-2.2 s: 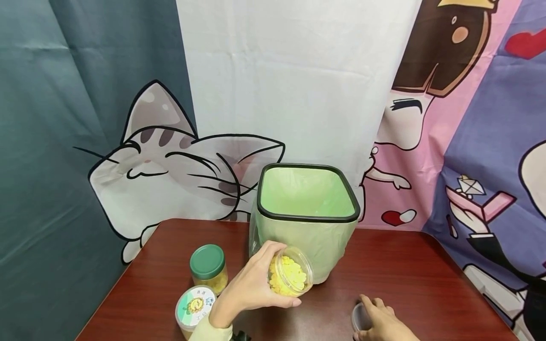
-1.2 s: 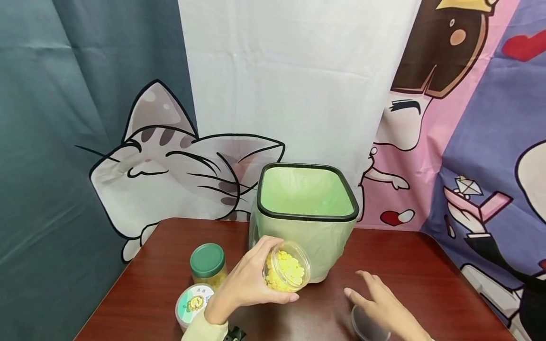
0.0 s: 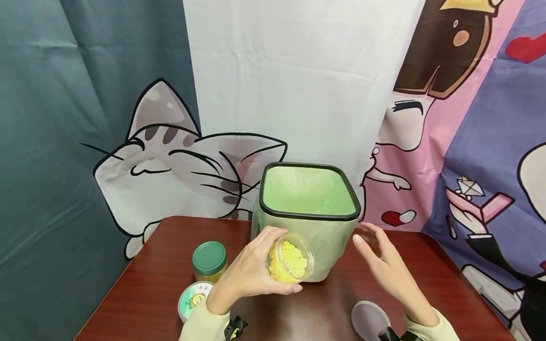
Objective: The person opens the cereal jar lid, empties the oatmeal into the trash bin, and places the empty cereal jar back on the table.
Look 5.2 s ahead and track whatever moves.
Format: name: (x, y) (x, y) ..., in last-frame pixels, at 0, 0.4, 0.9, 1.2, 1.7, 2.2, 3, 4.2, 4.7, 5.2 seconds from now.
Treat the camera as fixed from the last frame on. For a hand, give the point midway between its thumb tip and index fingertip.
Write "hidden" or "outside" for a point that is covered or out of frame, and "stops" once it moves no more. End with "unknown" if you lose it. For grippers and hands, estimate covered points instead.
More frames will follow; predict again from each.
clear plastic cereal jar: (289, 259) (289, 253) (290, 247) (290, 245) (290, 241) (292, 232) (286, 219) (281, 201) (281, 189) (282, 185)
left hand: (294, 262) (294, 255) (295, 249) (295, 247) (296, 243) (297, 235) (292, 223) (285, 201) (285, 190) (286, 184)
right hand: (359, 233) (356, 220) (348, 215) (347, 214) (346, 213) (349, 210) stops

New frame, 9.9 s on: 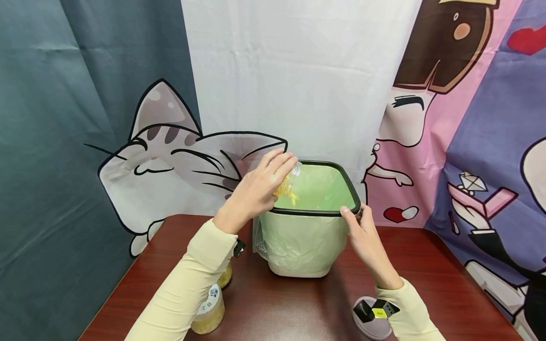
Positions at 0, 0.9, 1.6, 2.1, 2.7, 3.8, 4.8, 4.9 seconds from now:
left hand: (281, 176) (281, 175) (281, 174) (284, 176) (291, 174) (295, 180) (288, 173) (286, 173)

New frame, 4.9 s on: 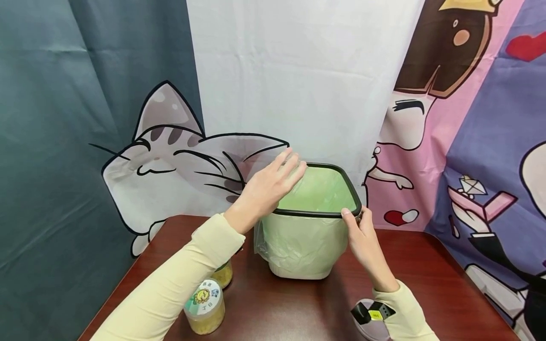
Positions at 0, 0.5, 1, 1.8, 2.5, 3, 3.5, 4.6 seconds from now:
clear plastic cereal jar: (284, 177) (284, 177) (288, 177) (288, 180) (285, 183) (285, 188) (285, 195) (285, 210)
left hand: (288, 174) (283, 177) (288, 178) (288, 178) (286, 180) (285, 185) (283, 193) (284, 209)

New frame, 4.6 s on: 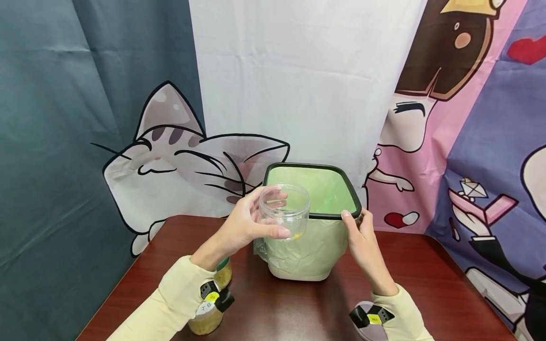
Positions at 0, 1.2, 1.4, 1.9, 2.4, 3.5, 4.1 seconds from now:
clear plastic cereal jar: (285, 211) (280, 227) (280, 232) (285, 245) (292, 256) (301, 281) (306, 291)
left hand: (283, 210) (279, 226) (280, 230) (285, 243) (292, 255) (302, 279) (307, 289)

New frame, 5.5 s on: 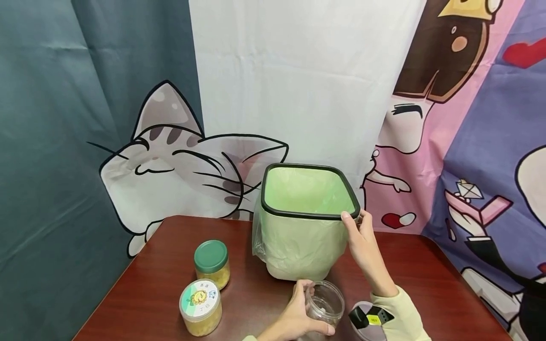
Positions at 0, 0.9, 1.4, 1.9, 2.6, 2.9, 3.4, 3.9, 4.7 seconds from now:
clear plastic cereal jar: (323, 307) (329, 313) (334, 315) stops
left hand: (324, 307) (330, 315) (334, 319) (333, 320) (333, 320) (333, 319) (334, 319) (334, 320) (316, 298)
right hand: (350, 213) (349, 212) (349, 213) (349, 212) (349, 213) (349, 214) (349, 214) (350, 216) (351, 232)

